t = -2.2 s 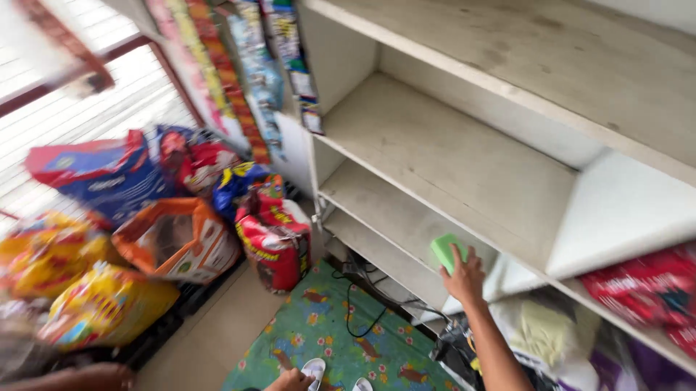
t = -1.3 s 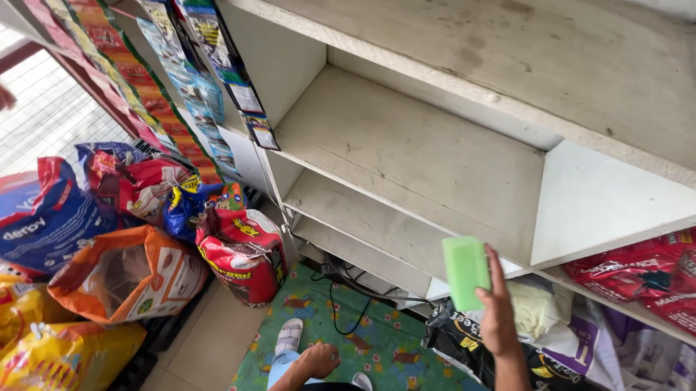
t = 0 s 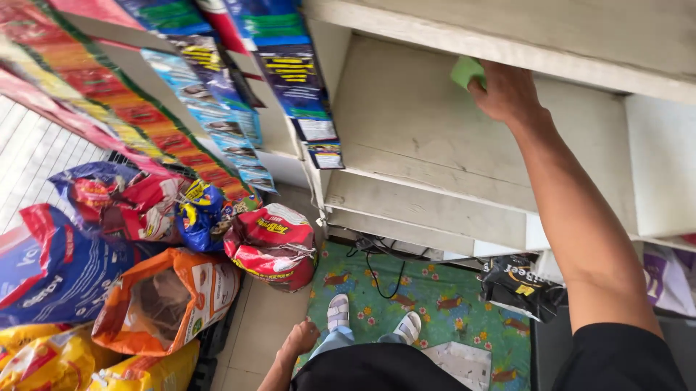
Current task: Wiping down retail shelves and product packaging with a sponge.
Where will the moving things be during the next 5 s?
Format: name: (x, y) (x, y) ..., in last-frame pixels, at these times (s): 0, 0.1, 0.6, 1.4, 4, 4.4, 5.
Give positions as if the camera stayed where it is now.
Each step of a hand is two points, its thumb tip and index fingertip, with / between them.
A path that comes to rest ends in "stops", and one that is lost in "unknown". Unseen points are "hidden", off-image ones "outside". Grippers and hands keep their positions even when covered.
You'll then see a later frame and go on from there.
green sponge: (469, 73) (439, 58) (360, 110) (395, 43) (331, 79) (350, 153) (371, 43)
left hand: (317, 328)/(315, 333) (314, 322)/(312, 325) (330, 289)/(329, 293) (308, 329)/(304, 335) unknown
right hand: (477, 83)/(480, 63) (450, 68)/(454, 56) (371, 129)/(353, 107) (390, 53)/(397, 38) (343, 87)/(330, 62) (361, 154)/(345, 134) (385, 46)/(391, 43)

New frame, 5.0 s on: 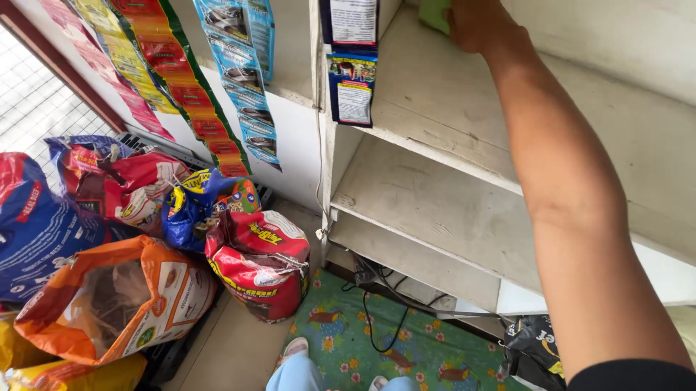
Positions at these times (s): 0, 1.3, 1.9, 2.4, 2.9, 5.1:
green sponge: (436, 13) (515, 36) (516, 174) (483, 2) (479, 178) (601, 59)
right hand: (454, 16)/(460, 17) (524, 41)/(535, 36) (524, 168)/(515, 145) (477, 14)/outside (476, 196)/(475, 158) (599, 60)/(608, 35)

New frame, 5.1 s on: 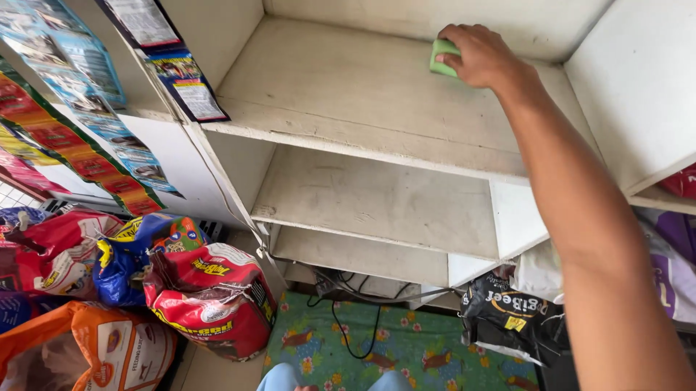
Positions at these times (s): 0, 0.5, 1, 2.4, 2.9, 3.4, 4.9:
green sponge: (446, 58) (474, 91) (370, 56) (430, 145) (479, 115) (523, 88) (491, 106)
right hand: (444, 59)/(445, 38) (468, 98)/(474, 57) (369, 52)/(372, 50) (440, 146)/(424, 135) unknown

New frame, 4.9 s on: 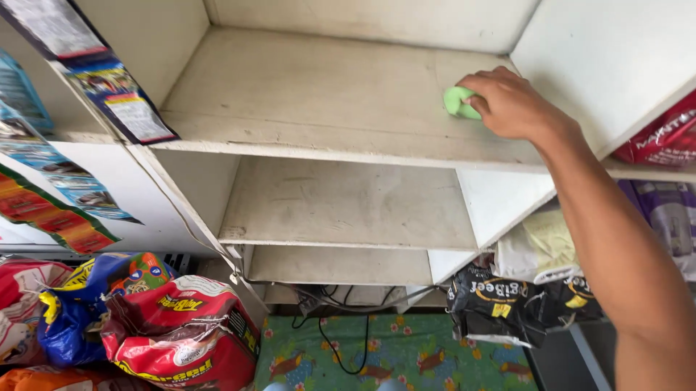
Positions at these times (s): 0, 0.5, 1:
green sponge: (462, 103) (440, 98) (420, 93)

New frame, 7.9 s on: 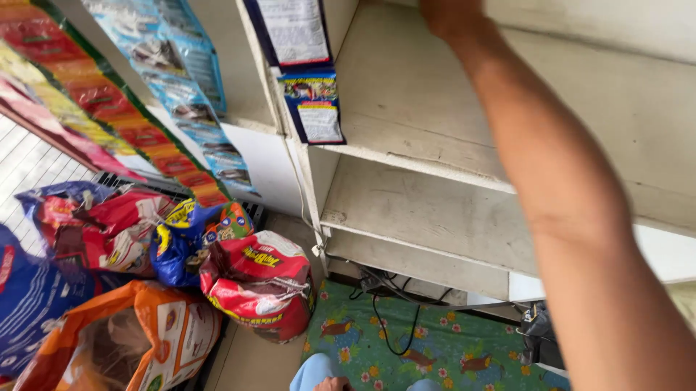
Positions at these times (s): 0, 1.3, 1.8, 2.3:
green sponge: hidden outside (419, 55) (421, 34)

